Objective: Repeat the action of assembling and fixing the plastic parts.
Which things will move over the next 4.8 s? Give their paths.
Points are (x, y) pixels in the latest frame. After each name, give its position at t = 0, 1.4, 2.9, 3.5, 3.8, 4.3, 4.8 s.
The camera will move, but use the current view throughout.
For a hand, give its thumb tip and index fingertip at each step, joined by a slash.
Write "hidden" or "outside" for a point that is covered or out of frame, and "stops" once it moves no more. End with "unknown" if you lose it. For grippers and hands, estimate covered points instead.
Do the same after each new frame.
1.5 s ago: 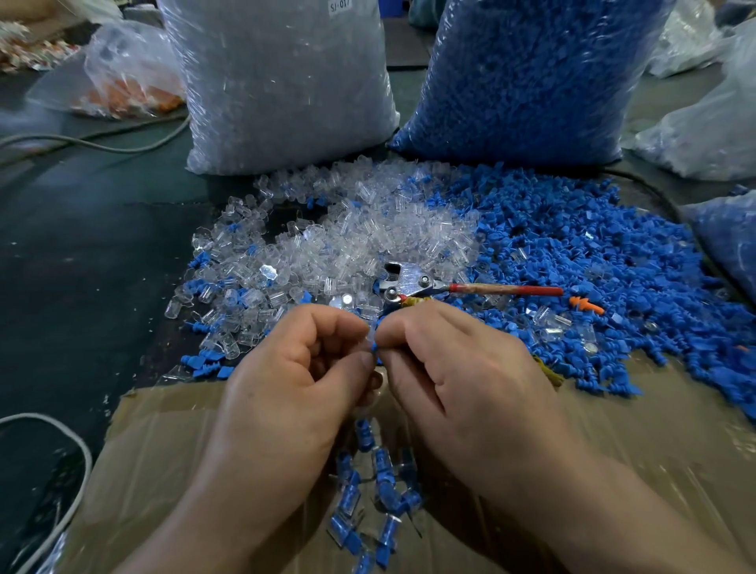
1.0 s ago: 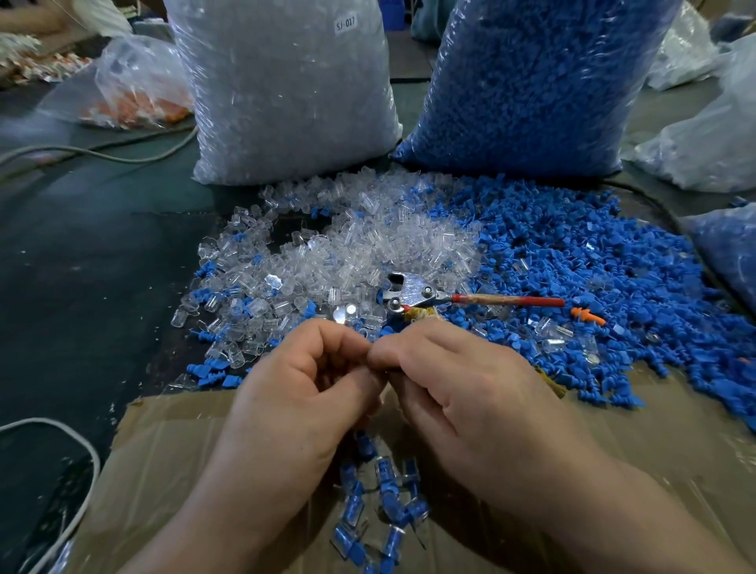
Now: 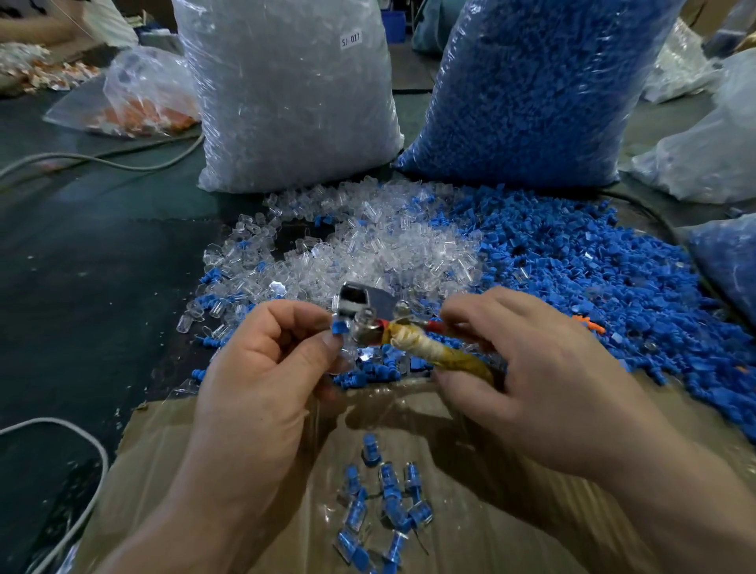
pliers with red and yellow handles: (397, 324) (402, 341) (423, 313) stops
blue and clear plastic part: (339, 328) (341, 336) (383, 373) (397, 380) (354, 416) (369, 441) (369, 441)
left hand: (339, 342)/(334, 320) (336, 361)/(346, 335) (369, 369)/(380, 356) (388, 364)/(384, 394) (349, 394)/(347, 400) (377, 373)/(367, 300) (357, 366)/(365, 336)
right hand: (436, 376)/(429, 328) (440, 396)/(421, 347) (385, 374)/(397, 365) (384, 385)/(403, 416) (400, 376)/(431, 394) (360, 370)/(380, 339) (387, 354)/(396, 359)

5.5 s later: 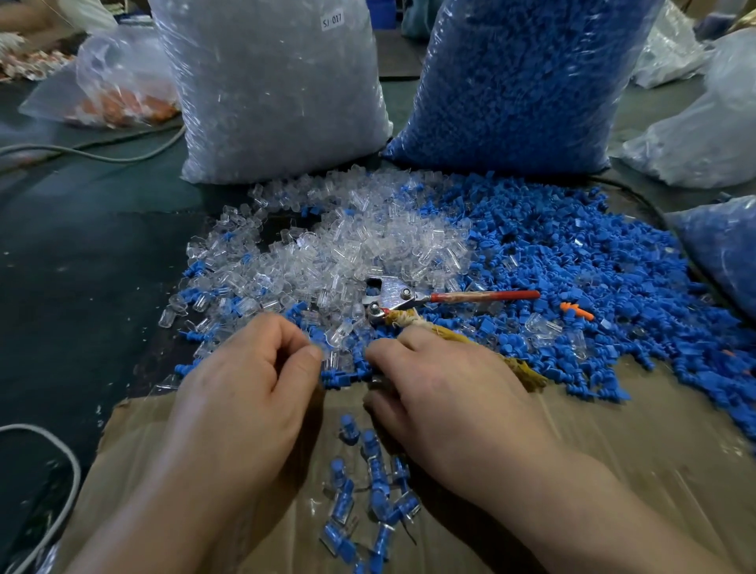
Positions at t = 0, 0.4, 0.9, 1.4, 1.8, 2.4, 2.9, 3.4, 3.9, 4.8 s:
pliers with red and yellow handles: (404, 301) (404, 301) (404, 301) (404, 301) (404, 301) (407, 302) (392, 313) (383, 335) (406, 309) (412, 300)
blue and clear plastic part: hidden (359, 364) (352, 360) (363, 357) (366, 354) (357, 352) (332, 328) (327, 327) (324, 340) (360, 354)
left hand: (322, 346)/(323, 341) (354, 360)/(362, 353) (352, 365)/(340, 352) (355, 365)/(363, 362) (360, 374)/(372, 350) (353, 365)/(352, 350) (330, 343)/(328, 323) (324, 348)/(326, 325) (317, 348)/(321, 334) (349, 339)/(353, 352)
right hand: (351, 381)/(359, 361) (366, 368)/(372, 360) (386, 335)/(395, 343) (374, 365)/(360, 357) (369, 359)/(368, 365) (424, 345)/(439, 275) (431, 360)/(426, 307) (421, 382)/(401, 325) (435, 352)/(441, 304) (364, 355)/(379, 369)

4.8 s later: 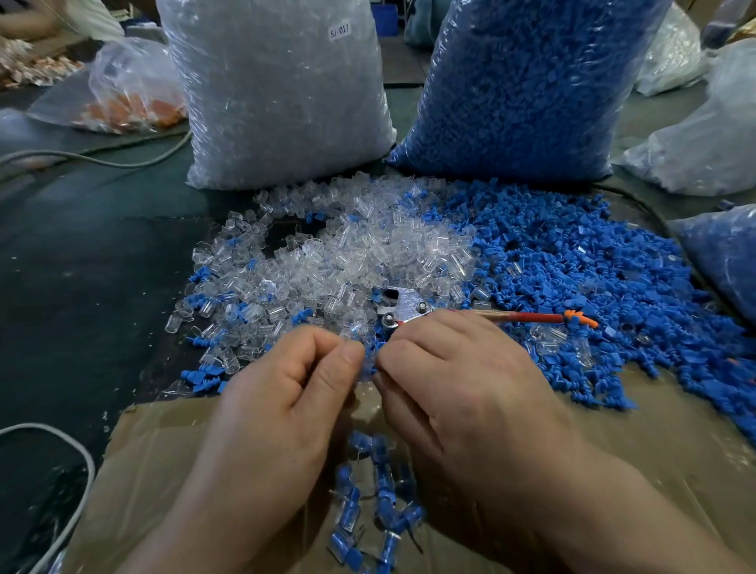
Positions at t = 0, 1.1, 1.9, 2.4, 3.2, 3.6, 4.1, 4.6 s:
blue and clear plastic part: (369, 361) (404, 456) stops
left hand: (359, 346)/(362, 359) (371, 390)/(351, 369) (364, 374)/(349, 372) (364, 371)/(363, 345) (370, 360)/(353, 345) (380, 367)/(375, 355) (376, 383)/(381, 362) (362, 370)/(359, 339)
right hand: (373, 362)/(386, 375) (379, 380)/(403, 371) (389, 358)/(402, 371) (407, 348)/(400, 359) (388, 351)/(378, 346) (382, 363)/(362, 350) (380, 366)/(364, 359) (436, 355)/(458, 285)

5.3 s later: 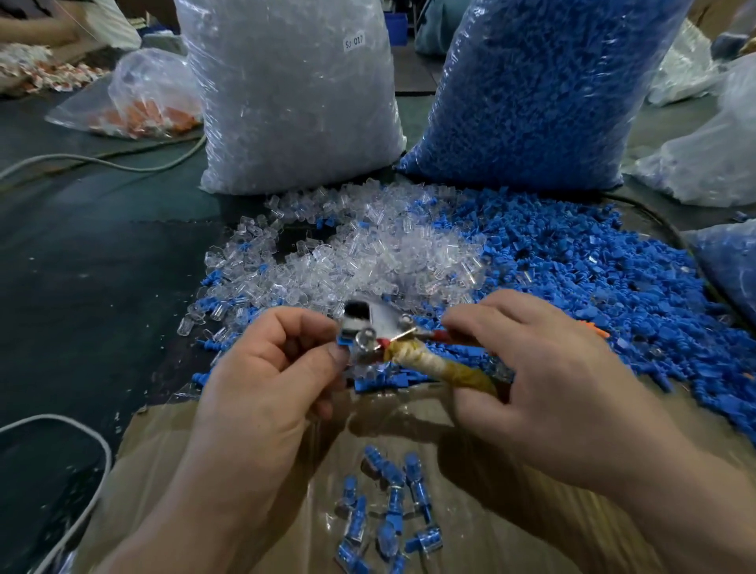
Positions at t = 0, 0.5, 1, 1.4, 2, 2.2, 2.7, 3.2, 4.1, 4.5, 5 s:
pliers with red and yellow handles: (397, 338) (401, 352) (398, 352) (426, 314) (427, 306) stops
blue and clear plastic part: (344, 342) (346, 347) (339, 347) (359, 370) (380, 367) (375, 368) (391, 396) (372, 474) stops
blue and clear plastic part: hidden hidden hidden hidden hidden hidden hidden hidden (353, 352) (357, 354) (382, 366)
left hand: (343, 362)/(347, 341) (344, 373)/(348, 350) (346, 363)/(332, 340) (351, 377)/(357, 358) (373, 386)/(376, 363) (358, 340)/(364, 351) (393, 402)/(387, 386) (378, 415)/(383, 389) (354, 367)/(357, 345) (351, 361)/(352, 351) (382, 388)/(378, 354)
right hand: (450, 387)/(433, 325) (462, 405)/(420, 327) (451, 410)/(430, 365) (448, 354)/(464, 303) (388, 379)/(400, 387) (391, 373)/(397, 386) (392, 394)/(430, 427) (392, 408)/(419, 401) (393, 360)/(409, 370) (403, 346)/(406, 368) (386, 382)/(388, 369)

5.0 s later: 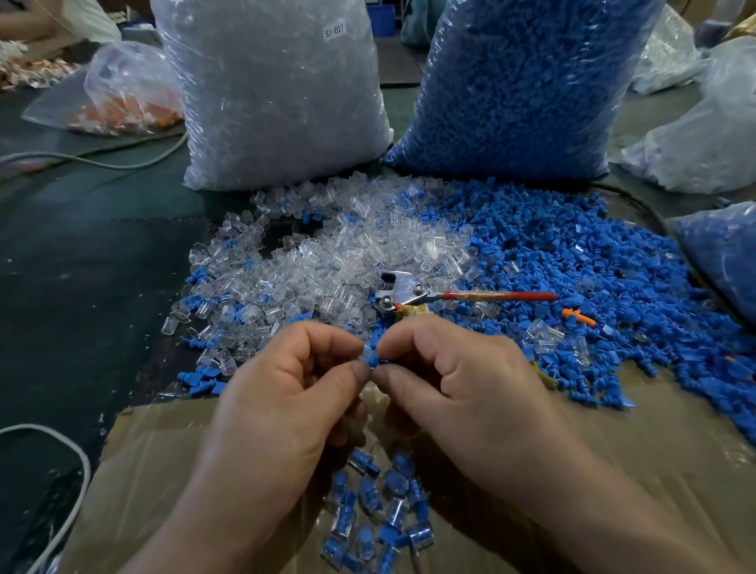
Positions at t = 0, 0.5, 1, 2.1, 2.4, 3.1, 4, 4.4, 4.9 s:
pliers with red and yellow handles: (416, 296) (416, 296) (417, 301) (378, 350) (374, 335) (374, 338) (407, 307) stops
blue and clear plastic part: (370, 356) (369, 368) (366, 358) (312, 333) (311, 327) (315, 333) (353, 365) (376, 359) (394, 394)
left hand: (370, 377)/(366, 345) (377, 387)/(373, 365) (366, 377)/(365, 358) (314, 348)/(310, 332) (312, 353)/(313, 333) (323, 361)/(320, 337) (357, 364)/(358, 343) (365, 361)/(374, 342) (388, 393)/(391, 378)
right hand: (374, 372)/(375, 359) (381, 370)/(363, 357) (435, 343)/(452, 279) (430, 395)/(402, 326) (429, 391)/(399, 321) (411, 394)/(387, 330) (402, 341)/(418, 302) (394, 358)/(396, 369) (392, 387)/(412, 425)

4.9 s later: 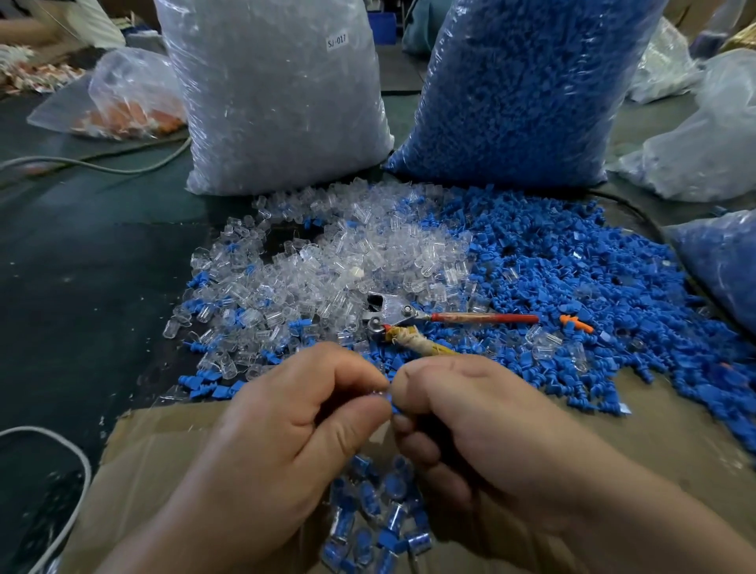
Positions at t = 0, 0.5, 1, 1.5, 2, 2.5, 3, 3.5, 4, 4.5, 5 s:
blue and clear plastic part: (391, 402) (328, 459) stops
blue and clear plastic part: hidden hidden hidden hidden hidden (349, 385) (339, 355) (365, 361) (363, 365) (361, 368) (344, 358)
left hand: (385, 400)/(388, 385) (361, 386)/(358, 347) (371, 391)/(356, 376) (354, 398)/(348, 375) (356, 384)/(347, 371) (349, 391)/(361, 379) (338, 378)/(336, 358) (384, 382)/(359, 352) (377, 388)/(374, 370) (386, 395)/(369, 359) (349, 386)/(340, 358)
right hand: (390, 395)/(408, 433) (358, 392)/(392, 350) (380, 377)/(378, 370) (367, 361)/(382, 366) (363, 360)/(366, 363) (369, 367)/(373, 379) (381, 354)/(372, 353) (370, 364)/(367, 367) (368, 389)/(363, 378) (362, 374)/(377, 382) (423, 353)/(446, 273)

